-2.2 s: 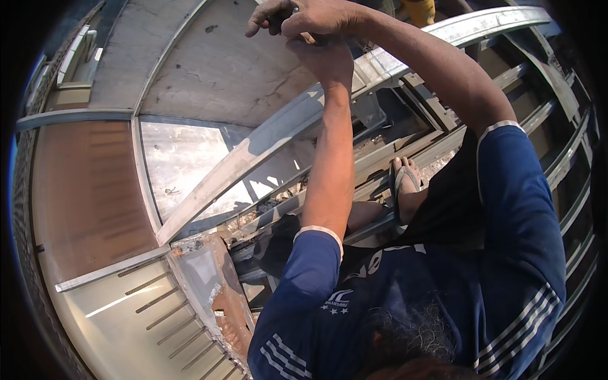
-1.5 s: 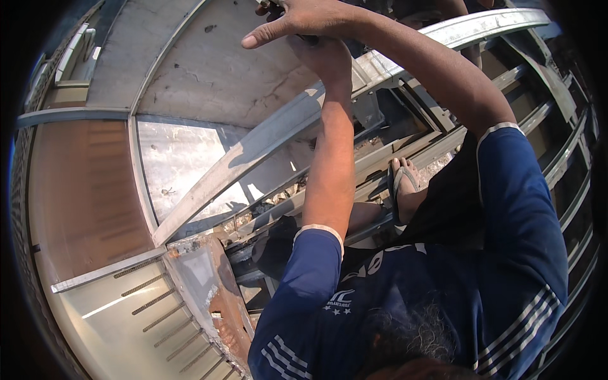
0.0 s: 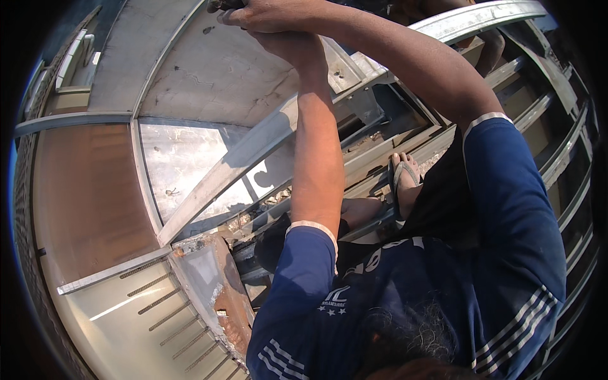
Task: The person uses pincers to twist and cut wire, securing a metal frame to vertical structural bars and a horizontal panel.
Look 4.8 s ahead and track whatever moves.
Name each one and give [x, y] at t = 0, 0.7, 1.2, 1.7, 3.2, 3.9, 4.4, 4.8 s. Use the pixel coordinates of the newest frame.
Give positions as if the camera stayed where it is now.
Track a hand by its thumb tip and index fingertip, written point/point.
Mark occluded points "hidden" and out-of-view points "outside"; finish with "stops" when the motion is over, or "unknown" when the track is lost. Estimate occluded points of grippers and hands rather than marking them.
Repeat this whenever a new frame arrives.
long-handled metal pincers: [228, 6] [308, 43] [309, 46] [310, 46] [319, 38] [309, 61] [316, 56] [316, 54]
left hand: [286, 8]/[272, 4] [282, 30]/[301, 30] [269, 35]/[299, 37] [271, 34]/[301, 38] [301, 6]/[332, 14] [261, 47]/[288, 31] [301, 28]/[319, 24] [304, 28]/[319, 24]
right hand: [211, 22]/outside [288, 18]/[250, 2] [310, 14]/outside [289, 20]/[255, 11] outside outside outside outside

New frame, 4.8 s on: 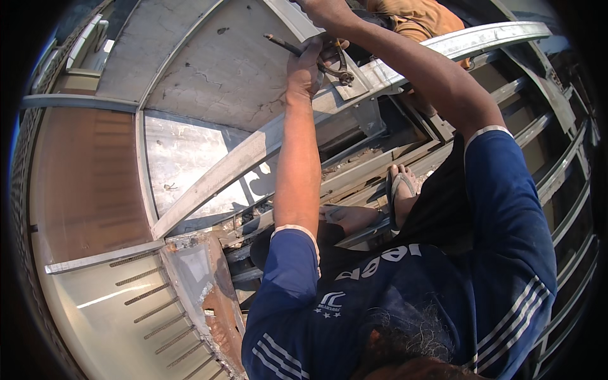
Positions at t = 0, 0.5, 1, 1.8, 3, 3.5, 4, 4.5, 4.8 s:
long-handled metal pincers: [328, 63] [323, 63] [331, 57] [328, 60] [313, 41] [323, 50] [323, 53] stops
left hand: [319, 37]/[332, 35] [312, 39]/[326, 35] [326, 33]/[338, 34] [324, 34]/[334, 34] [321, 31]/[308, 26] [317, 35]/[316, 36] [307, 35]/[313, 41] [318, 33]/[317, 37] [322, 35]/[317, 36]
right hand: outside outside outside outside [270, 18]/[271, 13] [305, 25]/[266, 0] [317, 24]/[278, 12] [316, 18]/[283, 8] [312, 17]/[282, 3]

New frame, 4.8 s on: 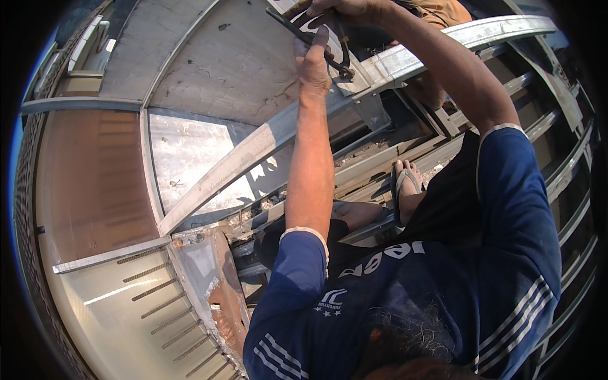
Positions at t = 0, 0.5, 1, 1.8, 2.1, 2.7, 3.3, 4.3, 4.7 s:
long-handled metal pincers: [326, 49] [320, 52] [326, 35] [315, 50] [310, 36] [324, 53] [324, 53] [311, 33] [329, 47]
left hand: [321, 29]/[317, 30] [340, 38]/[343, 33] [351, 27]/[331, 28] [335, 41]/[321, 35] [330, 28]/[329, 27] [329, 28]/[338, 28] [328, 29]/[338, 32] [329, 26]/[308, 35] [339, 35]/[321, 28]
right hand: [309, 11]/outside outside/[273, 23] [310, 27]/[276, 22] [296, 29]/[263, 28] [271, 13]/[263, 10] outside/[272, 15] outside/[264, 20] [253, 2]/[258, 7] [301, 4]/[278, 11]

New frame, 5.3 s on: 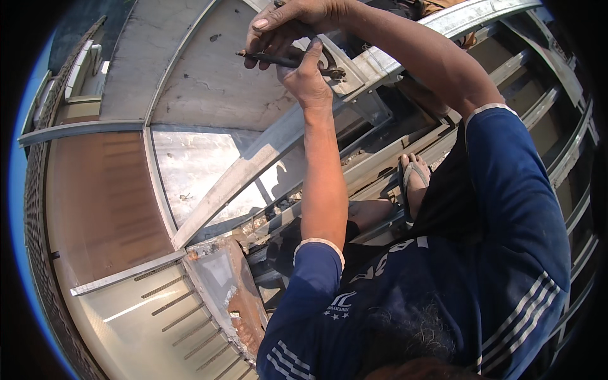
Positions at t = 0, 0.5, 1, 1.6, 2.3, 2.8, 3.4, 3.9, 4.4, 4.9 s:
long-handled metal pincers: [304, 62] [260, 192] [307, 212] [273, 227] [321, 72] [330, 56] [325, 39] [314, 61] [298, 22] [314, 35]
left hand: [307, 44]/[292, 47] [210, 187]/[234, 196] [307, 205]/[315, 219] [244, 220]/[266, 228] [288, 48]/[306, 69] [320, 31]/[333, 55] [339, 27]/[337, 27] [319, 46]/[322, 29] [332, 26]/[319, 27] [336, 31]/[333, 33]
right hand: [253, 21]/[241, 47] [328, 75]/[336, 60] [340, 68]/[341, 62] [316, 90]/[295, 73] outside outside [287, 34]/outside [310, 36]/[286, 41] [278, 44]/[269, 9] outside/[258, 4]

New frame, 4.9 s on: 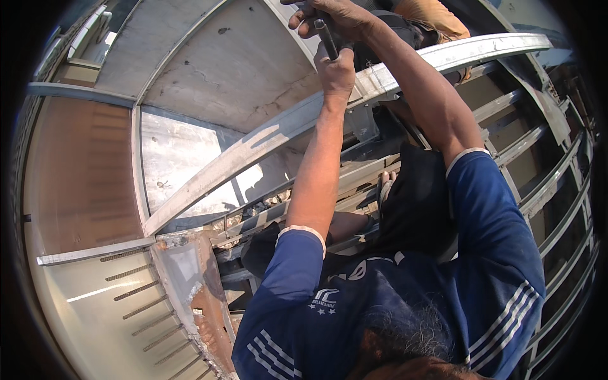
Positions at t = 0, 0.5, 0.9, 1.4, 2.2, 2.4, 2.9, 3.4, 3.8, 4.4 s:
long-handled metal pincers: [329, 46] [322, 65] [321, 46] [319, 45] [319, 60] [336, 61] [265, 111] [278, 118] [294, 72] [334, 64]
left hand: [348, 46]/[345, 48] [343, 49]/[343, 44] [344, 42]/[317, 40] [334, 39]/[330, 43] [351, 52]/[319, 48] [359, 56]/[355, 54] [256, 88]/[265, 90] [262, 100]/[284, 92] [290, 49]/[305, 55] [340, 54]/[338, 54]
right hand: [307, 5]/[286, 6] [315, 7]/[287, 12] [293, 41]/[281, 23] [287, 9]/[284, 1] [312, 35]/[283, 29] outside/[288, 18] [339, 78]/[348, 70] [344, 86]/[347, 78] [342, 81]/[349, 75] [340, 26]/[339, 27]

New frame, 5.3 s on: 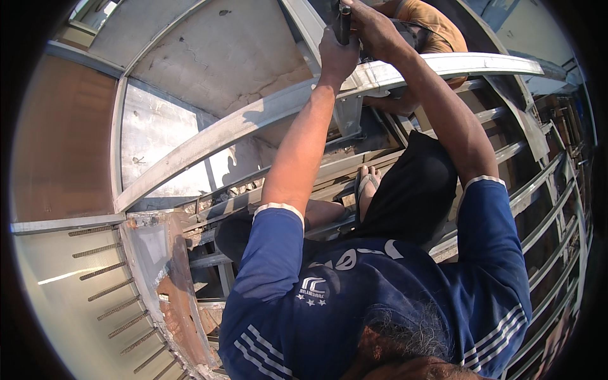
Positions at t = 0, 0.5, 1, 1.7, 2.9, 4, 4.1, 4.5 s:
long-handled metal pincers: [344, 27] [334, 51] [339, 38] [331, 47] [222, 22] [278, 177] stops
left hand: [359, 32]/[348, 33] [355, 47]/[353, 43] [354, 39]/[336, 36] [362, 49]/[343, 44] [192, 8]/outside [270, 168]/[285, 174] [273, 169]/[288, 175] [266, 169]/[282, 175]
right hand: [339, 2]/[329, 4] [338, 2]/[299, 6] [327, 23]/[311, 17] [345, 15]/[313, 4] outside [323, 35]/[337, 20] [344, 40]/[352, 28] [384, 102]/[380, 56]

